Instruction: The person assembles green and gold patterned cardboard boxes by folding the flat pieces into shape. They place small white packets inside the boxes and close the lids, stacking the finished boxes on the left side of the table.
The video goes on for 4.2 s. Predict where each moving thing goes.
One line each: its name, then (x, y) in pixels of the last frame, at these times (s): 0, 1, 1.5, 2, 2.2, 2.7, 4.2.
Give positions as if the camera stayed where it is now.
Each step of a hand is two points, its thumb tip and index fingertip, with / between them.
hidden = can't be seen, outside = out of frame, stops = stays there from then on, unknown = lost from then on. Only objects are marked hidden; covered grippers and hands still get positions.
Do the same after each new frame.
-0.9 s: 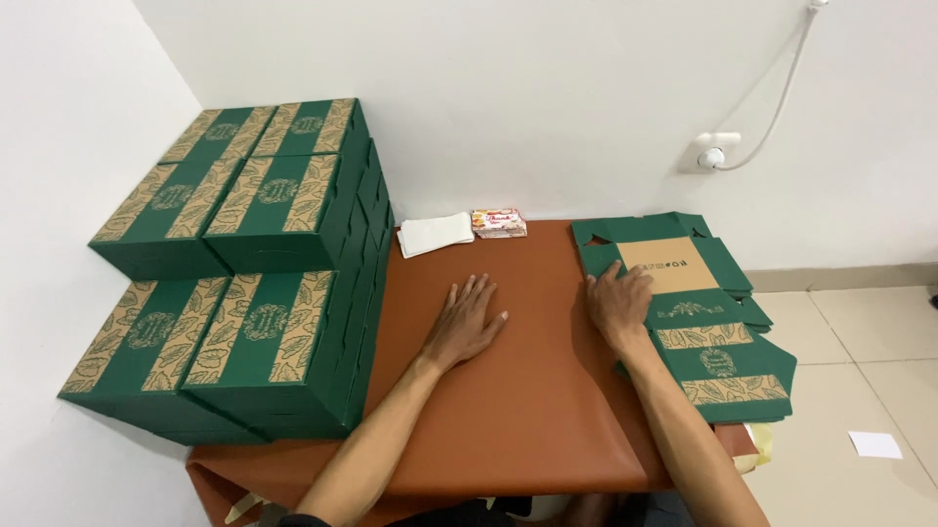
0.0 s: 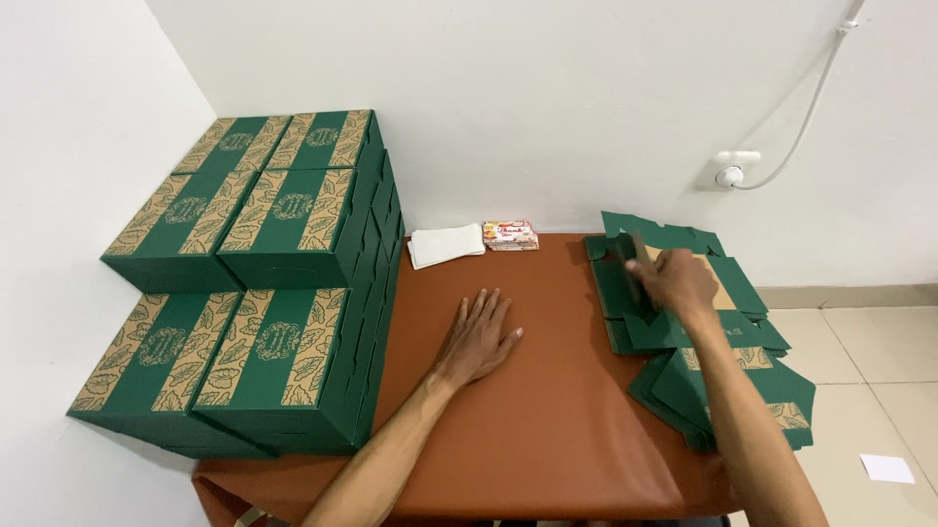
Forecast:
flat green and gold cardboard box blank: (706, 315) (746, 229) (552, 233) (518, 265) stops
left hand: (520, 330)/(509, 304) (524, 321)/(507, 284) (513, 318)/(490, 275) (475, 319)/(473, 294) (496, 319)/(489, 299) (513, 332)/(500, 308) (525, 341)/(502, 309)
right hand: (631, 262)/(658, 287) (833, 165)/(840, 173) (632, 201)/(627, 209) (566, 320)/(562, 289) (571, 305)/(555, 281) (554, 336)/(547, 323) (536, 339)/(550, 327)

